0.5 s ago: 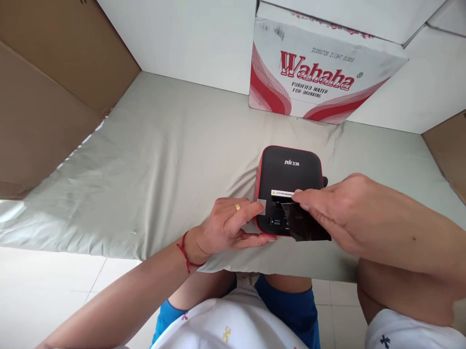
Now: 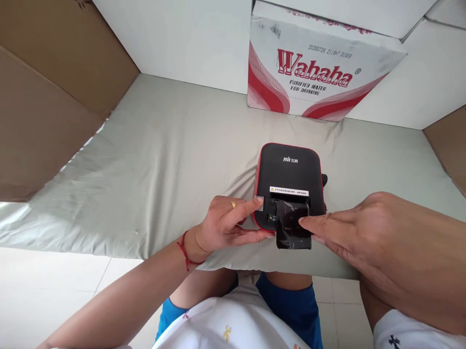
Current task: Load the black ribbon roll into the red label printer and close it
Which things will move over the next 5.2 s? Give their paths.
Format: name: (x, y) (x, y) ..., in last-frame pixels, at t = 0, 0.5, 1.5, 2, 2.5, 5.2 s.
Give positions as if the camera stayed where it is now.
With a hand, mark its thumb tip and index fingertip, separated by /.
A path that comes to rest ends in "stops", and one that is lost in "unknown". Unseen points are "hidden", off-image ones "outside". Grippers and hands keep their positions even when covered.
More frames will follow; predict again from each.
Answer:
red and black label printer: (290, 188) (293, 179) (291, 181) (292, 180) (291, 179) (289, 185)
black ribbon roll: hidden (291, 202) (346, 179) (340, 178) stops
black ribbon roll: (325, 180) (325, 180) (325, 180) (333, 198) (351, 234) hidden

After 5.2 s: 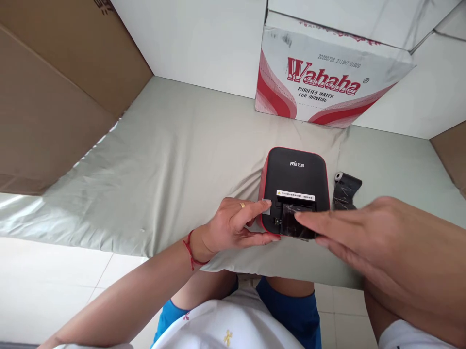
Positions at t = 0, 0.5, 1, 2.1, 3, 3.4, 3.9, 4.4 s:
red and black label printer: (295, 190) (295, 190) (298, 183) stops
black ribbon roll: (347, 187) (347, 187) (347, 187) (347, 187) (318, 195) (301, 200) stops
black ribbon roll: hidden hidden (295, 201) (331, 186) stops

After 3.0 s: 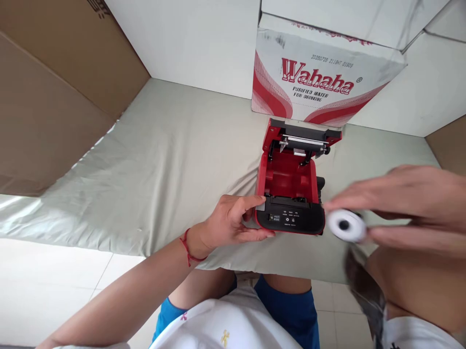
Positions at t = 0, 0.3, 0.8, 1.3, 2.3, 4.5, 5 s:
red and black label printer: (293, 180) (292, 179) (293, 180) (292, 179) (291, 179) (288, 189) (290, 188)
black ribbon roll: (306, 192) (289, 195) (289, 198) (286, 195) (280, 202) hidden hidden

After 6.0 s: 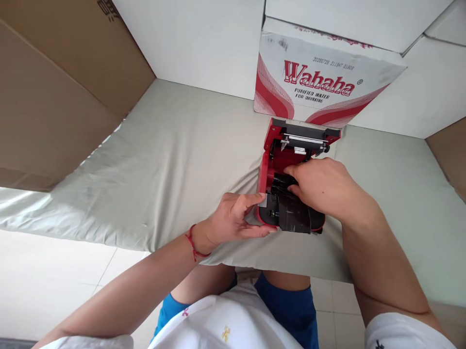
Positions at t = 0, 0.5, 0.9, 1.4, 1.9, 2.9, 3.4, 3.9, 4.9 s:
black ribbon roll: (290, 192) (291, 192) (289, 191) (290, 193) (289, 192) (323, 187) (340, 231) stops
black ribbon roll: (321, 181) (321, 181) (321, 181) (321, 181) (321, 181) (321, 181) (321, 181) (313, 184) (282, 193)
right hand: (295, 183)/(291, 180) (295, 185)/(290, 181) (293, 186)/(289, 182) (294, 187)/(290, 186) (295, 187)/(294, 188) (319, 191)/(306, 182) (338, 178)/(330, 176) unknown

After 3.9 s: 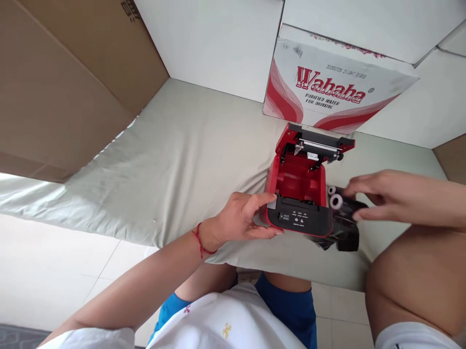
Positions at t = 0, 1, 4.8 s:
black ribbon roll: (317, 195) (294, 195) (303, 206)

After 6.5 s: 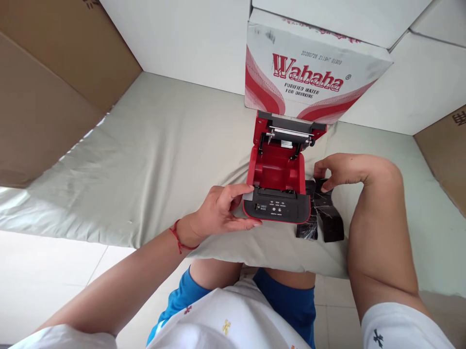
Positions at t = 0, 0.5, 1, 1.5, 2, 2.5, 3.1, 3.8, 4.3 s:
red and black label printer: (280, 172) (280, 172) (280, 171) (280, 172) (279, 173) (279, 173) (280, 173) (277, 176) (277, 182)
black ribbon roll: (325, 197) (362, 238) (275, 182) (274, 189) (272, 194) (273, 194) (273, 193) (271, 194) (274, 214)
left hand: (259, 228)/(253, 190) (260, 228)/(256, 190) (260, 227)/(256, 191) (257, 227)/(253, 183) (256, 224)/(266, 197) (256, 224)/(265, 199) (258, 227)/(268, 199) (256, 225)/(265, 205) (258, 226)/(266, 204)
right hand: (324, 189)/(319, 183) (357, 225)/(340, 202) (277, 181)/(280, 187) (272, 181)/(265, 181) (292, 181)/(283, 182) (273, 178)/(274, 183) (275, 177)/(271, 173) (298, 153)/(288, 127) (299, 194)/(290, 198)

